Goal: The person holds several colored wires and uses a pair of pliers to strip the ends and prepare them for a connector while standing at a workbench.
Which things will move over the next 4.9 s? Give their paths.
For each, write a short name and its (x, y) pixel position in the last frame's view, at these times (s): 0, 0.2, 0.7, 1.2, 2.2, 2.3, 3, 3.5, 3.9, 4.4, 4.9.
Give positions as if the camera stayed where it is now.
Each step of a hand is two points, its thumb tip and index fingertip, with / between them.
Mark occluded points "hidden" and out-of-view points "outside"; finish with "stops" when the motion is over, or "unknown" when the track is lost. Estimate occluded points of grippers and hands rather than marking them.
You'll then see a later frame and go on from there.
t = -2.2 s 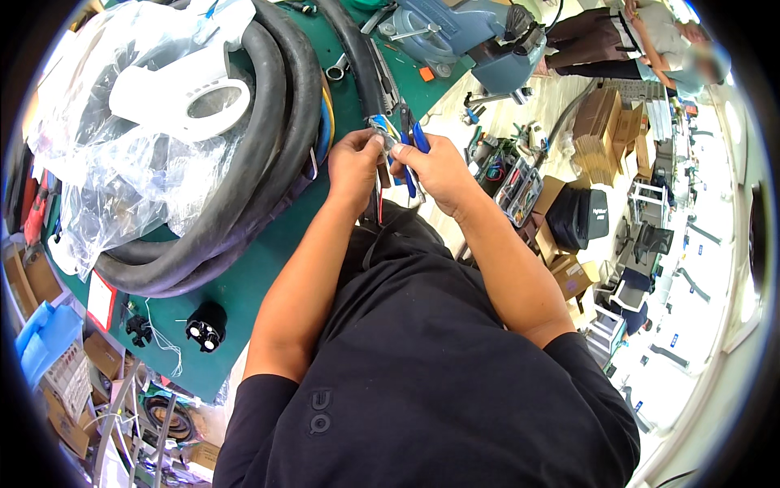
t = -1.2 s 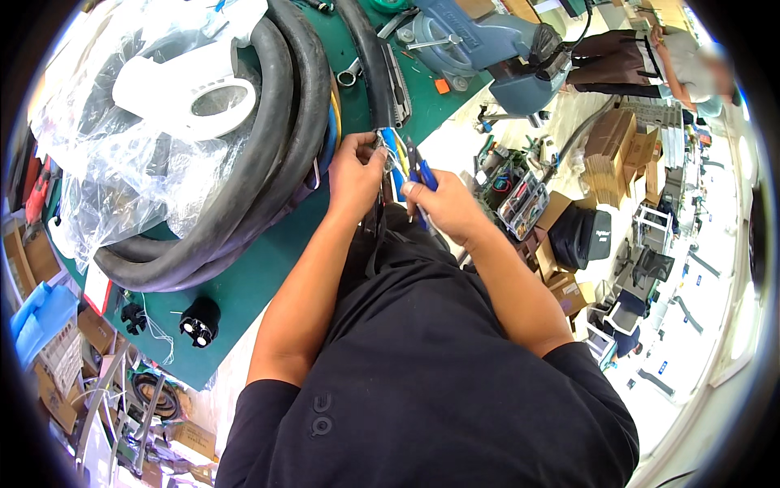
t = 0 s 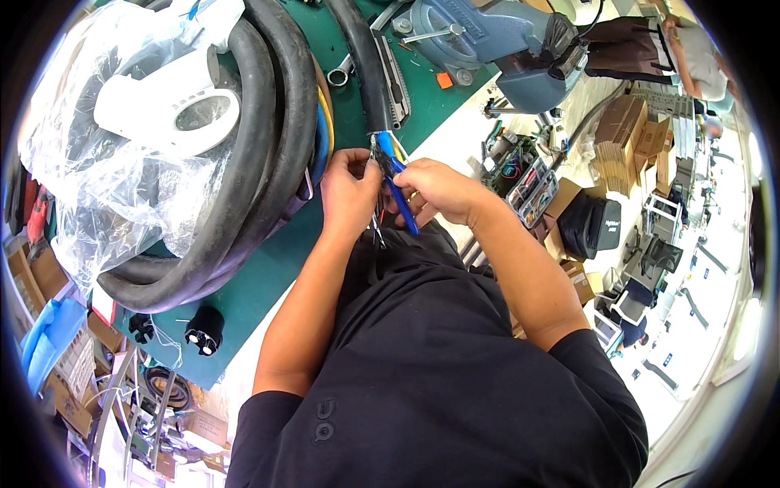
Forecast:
blue-handled cutting pliers: (392, 178) (391, 181) (394, 172) (391, 177) (398, 184) (399, 188) (409, 199) (420, 181) (442, 156) (439, 149) (443, 173)
left hand: (375, 161)/(366, 158) (374, 160)/(366, 157) (375, 156)/(364, 155) (374, 153)/(369, 147) (369, 153)/(364, 152) (369, 152)/(364, 151) (370, 150)/(384, 155) (374, 147)/(395, 149) (370, 147)/(374, 152) (372, 145)/(369, 144) (373, 156)/(365, 150)
right hand: (396, 178)/(389, 194) (394, 174)/(384, 187) (389, 178)/(391, 193) (391, 187)/(382, 193) (393, 201)/(385, 208) (396, 204)/(386, 206) (389, 212)/(393, 216) (403, 194)/(401, 203) (424, 170)/(421, 182) (423, 167)/(420, 177) (427, 187)/(424, 193)

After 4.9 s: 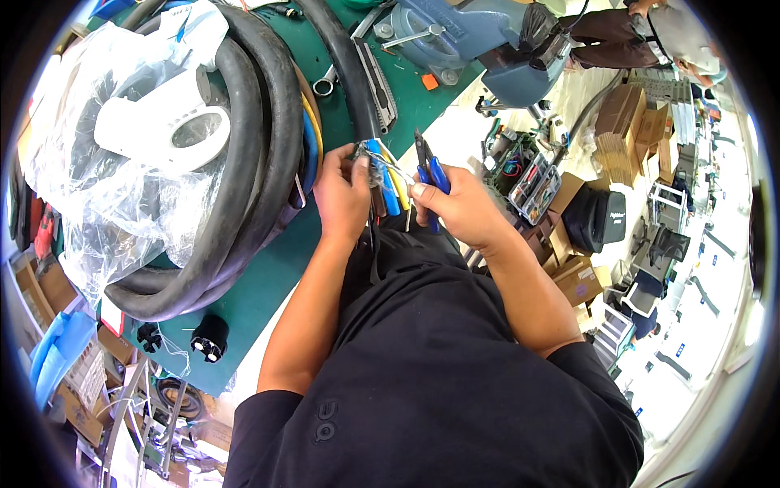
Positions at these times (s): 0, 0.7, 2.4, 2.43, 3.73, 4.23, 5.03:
blue-handled cutting pliers: (430, 174) (442, 169) (357, 144) (355, 147) (392, 171) (389, 171) (388, 164)
thick black cable with colored wire ends: (368, 133) (363, 135) (368, 117) (368, 119) (369, 132) stops
right hand: (415, 189)/(413, 195) (425, 185)/(420, 191) (360, 162)/(354, 163) (356, 160)/(351, 166) (388, 177)/(401, 191) (387, 178)/(402, 192) (388, 171)/(412, 186)

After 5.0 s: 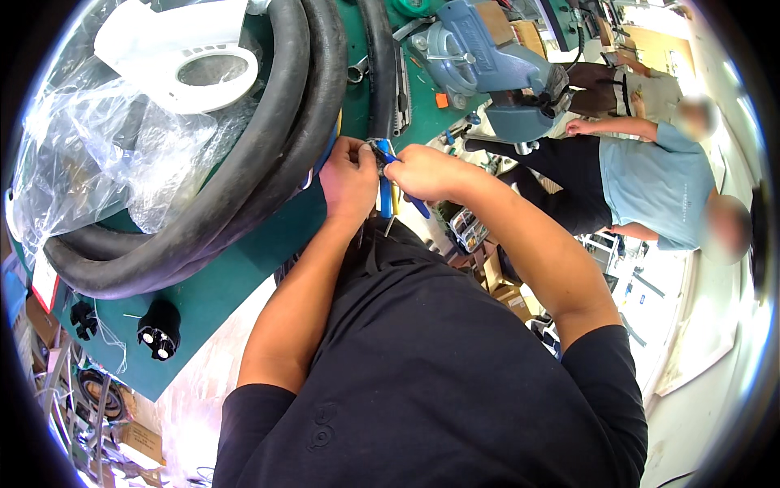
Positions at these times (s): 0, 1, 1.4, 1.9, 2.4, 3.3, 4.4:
blue-handled cutting pliers: (392, 165) (407, 173) (394, 172) (389, 166) (403, 163) (390, 164) (400, 138)
right hand: (393, 171)/(410, 191) (405, 186)/(413, 198) (394, 182)/(394, 194) (391, 178)/(392, 194) (404, 183)/(402, 198) (392, 179)/(393, 196) (389, 147)/(399, 155)

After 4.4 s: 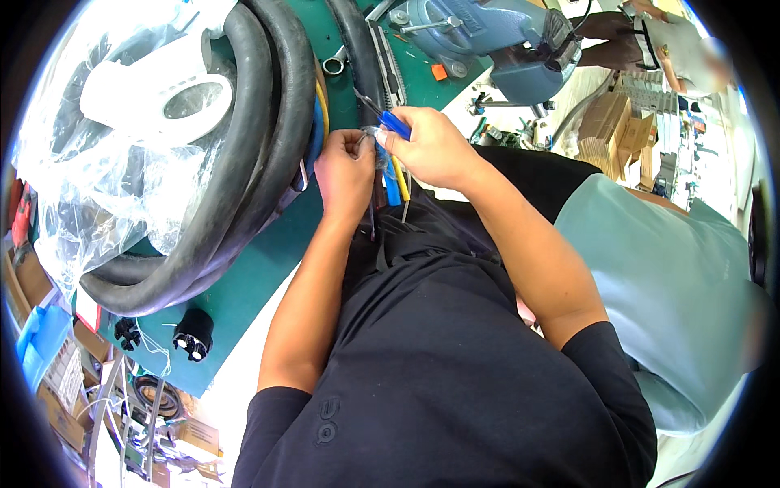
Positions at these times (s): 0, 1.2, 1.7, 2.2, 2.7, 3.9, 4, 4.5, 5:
blue-handled cutting pliers: (391, 122) (398, 153) (390, 142) (375, 131) (379, 130) (429, 155) (439, 162) (472, 208) (492, 201)
scrap of clear cable wrapping film: hidden (367, 186) (368, 191) (373, 198) (374, 201) (380, 205) (366, 211) (344, 239) (402, 287)
left hand: (370, 137)/(361, 140) (364, 141)/(360, 145) (364, 143)/(360, 147) (366, 143)/(359, 147) (366, 141)/(358, 144) (357, 176)/(356, 180) (346, 185)/(347, 190) (321, 222)/(318, 223) (384, 277)/(382, 276)
right hand: (380, 134)/(395, 140) (414, 170)/(416, 178) (406, 160)/(427, 167) (410, 150)/(416, 150) (396, 134)/(426, 139) (437, 170)/(436, 164) (442, 177)/(440, 170) (470, 222)/(465, 216) (493, 211)/(486, 208)

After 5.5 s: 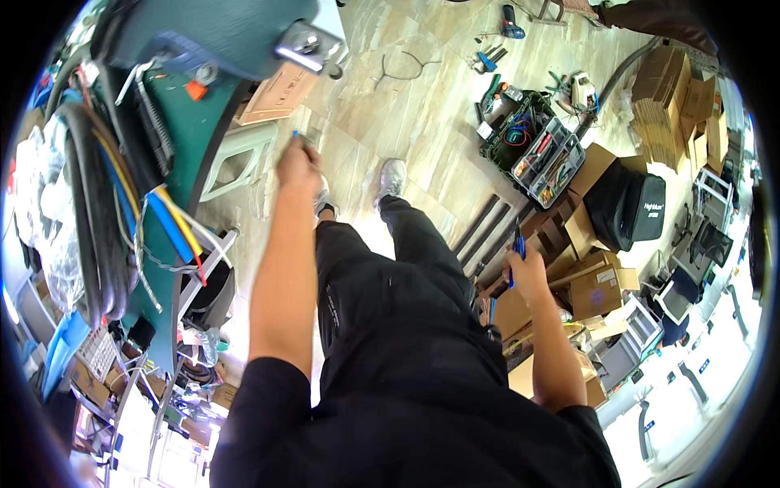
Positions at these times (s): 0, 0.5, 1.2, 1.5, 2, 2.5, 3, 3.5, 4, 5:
blue-handled cutting pliers: (518, 248) (486, 229) (130, 157) (184, 201) (192, 193) (162, 198) (171, 217) (166, 195) (177, 215) (190, 196)
thick black cable with colored wire ends: (147, 183) (147, 183) (175, 161) (172, 169) (174, 167) (170, 171) (160, 184) (168, 169) (169, 168) (188, 154)
left hand: (294, 136)/(299, 137) (264, 200)/(262, 188) (181, 231)/(193, 235) (180, 227)/(190, 236) (165, 229)/(176, 227) (160, 213)/(165, 208) (149, 236)/(138, 224) (156, 197)/(156, 194) (158, 192)/(155, 192) (176, 198)/(182, 199)
right hand: (510, 254)/(508, 255) (478, 239)/(477, 238) (123, 176)/(138, 144) (173, 218)/(193, 212) (183, 209)/(199, 207) (161, 220)/(167, 221) (169, 234)/(173, 231) (162, 209)/(165, 211) (169, 231)/(175, 232) (186, 221)/(217, 211)

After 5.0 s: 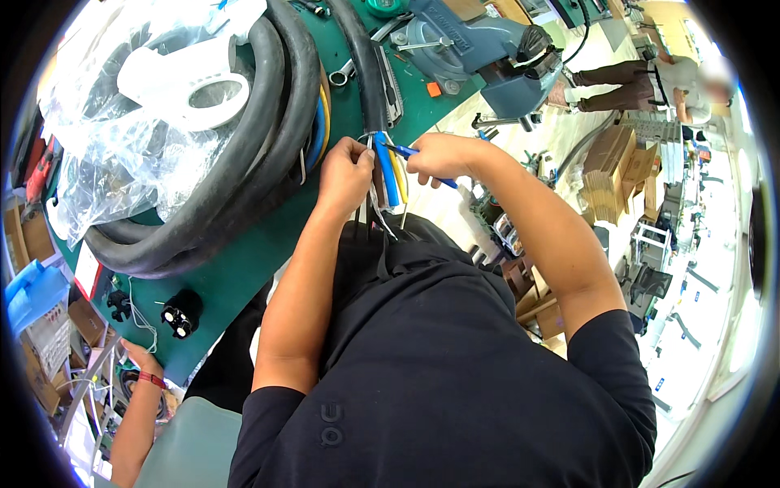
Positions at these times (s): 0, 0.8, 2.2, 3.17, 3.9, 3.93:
blue-handled cutting pliers: (408, 154) (402, 147) (392, 139) (391, 145) (420, 197) (418, 200)
left hand: (371, 152)/(368, 156) (369, 154)/(364, 155) (372, 157)/(365, 154) (362, 167)/(358, 162) (360, 151)/(347, 143) (360, 151)/(349, 146)
right hand: (409, 169)/(417, 176) (405, 157)/(421, 166) (390, 141)/(417, 135) (399, 159)/(411, 165) (416, 214)/(412, 204) (414, 215)/(411, 206)

